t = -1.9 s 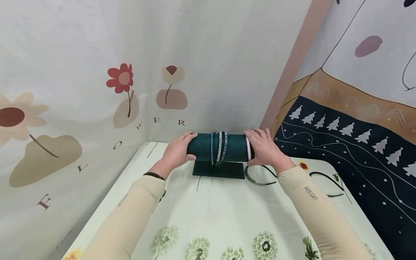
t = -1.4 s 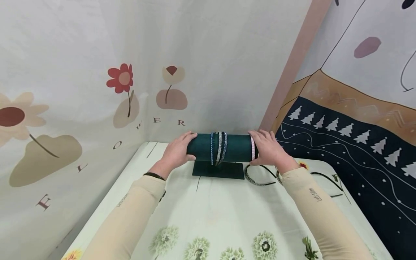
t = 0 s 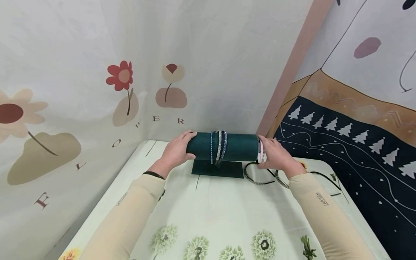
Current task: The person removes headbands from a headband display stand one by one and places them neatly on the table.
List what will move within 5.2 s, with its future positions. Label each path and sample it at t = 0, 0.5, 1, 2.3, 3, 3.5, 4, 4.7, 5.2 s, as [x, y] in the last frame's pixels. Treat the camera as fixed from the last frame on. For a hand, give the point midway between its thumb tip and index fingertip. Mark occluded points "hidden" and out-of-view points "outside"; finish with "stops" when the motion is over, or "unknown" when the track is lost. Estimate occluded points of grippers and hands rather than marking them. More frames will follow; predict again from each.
pink toothed headband: [261, 152] [263, 157] [266, 166] [271, 174] [264, 182] [259, 189] [259, 197] stops
right hand: [252, 151] [254, 157] [258, 164] [262, 172] [262, 185] [252, 194] [264, 198] stops

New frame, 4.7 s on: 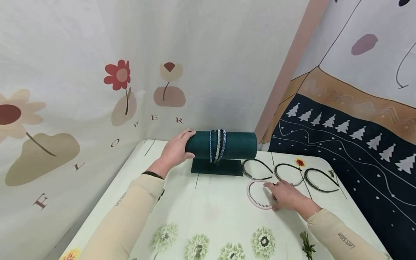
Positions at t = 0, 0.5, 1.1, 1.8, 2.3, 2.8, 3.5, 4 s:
dark blue patterned headband: [224, 144] [224, 144] [224, 144] [224, 144] [223, 142] [229, 141] [250, 139] [252, 139]
right hand: [264, 198] [262, 198] [234, 167] [218, 137] [214, 140] [219, 140] [239, 139] [242, 139]

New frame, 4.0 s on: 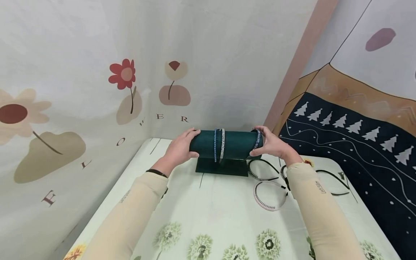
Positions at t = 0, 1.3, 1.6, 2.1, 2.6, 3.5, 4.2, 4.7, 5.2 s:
dark blue patterned headband: [258, 139] [271, 140] [279, 146] [294, 168] [305, 187] [300, 203] stops
right hand: [248, 139] [260, 141] [271, 145] [287, 169] [299, 189] [295, 205] stops

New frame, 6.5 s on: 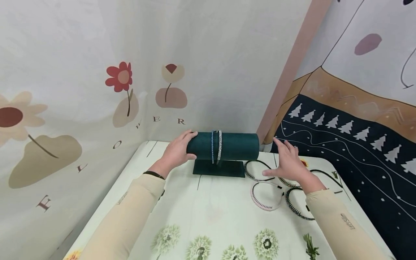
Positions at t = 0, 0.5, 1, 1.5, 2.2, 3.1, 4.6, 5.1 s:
silver rhinestone headband: [220, 145] [220, 145] [220, 145] [220, 145] [220, 144] [236, 142] [225, 146] [237, 145]
right hand: [263, 155] [246, 137] [217, 136] [209, 141] [212, 143] [225, 143] [216, 145] [228, 144]

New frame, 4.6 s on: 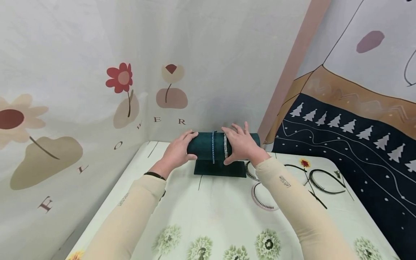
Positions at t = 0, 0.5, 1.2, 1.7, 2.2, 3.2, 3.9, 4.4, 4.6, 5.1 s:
silver rhinestone headband: [226, 146] [238, 145] [250, 144] [258, 144] [263, 145] [292, 152] [338, 190] [344, 209] [342, 212] [341, 212]
right hand: [217, 145] [228, 144] [241, 144] [247, 144] [255, 145] [285, 155] [336, 190] [343, 211] [341, 213] [339, 216]

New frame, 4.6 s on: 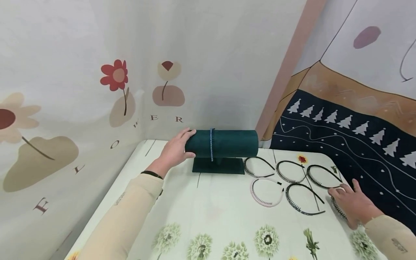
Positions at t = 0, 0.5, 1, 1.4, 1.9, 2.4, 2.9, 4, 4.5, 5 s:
silver rhinestone headband: [339, 207] [338, 207] [337, 207] [338, 208] [337, 207] [335, 204] [336, 203] [350, 204] stops
right hand: [337, 208] [336, 211] [335, 211] [336, 211] [335, 211] [333, 207] [333, 202] [283, 160] [258, 141] [218, 142]

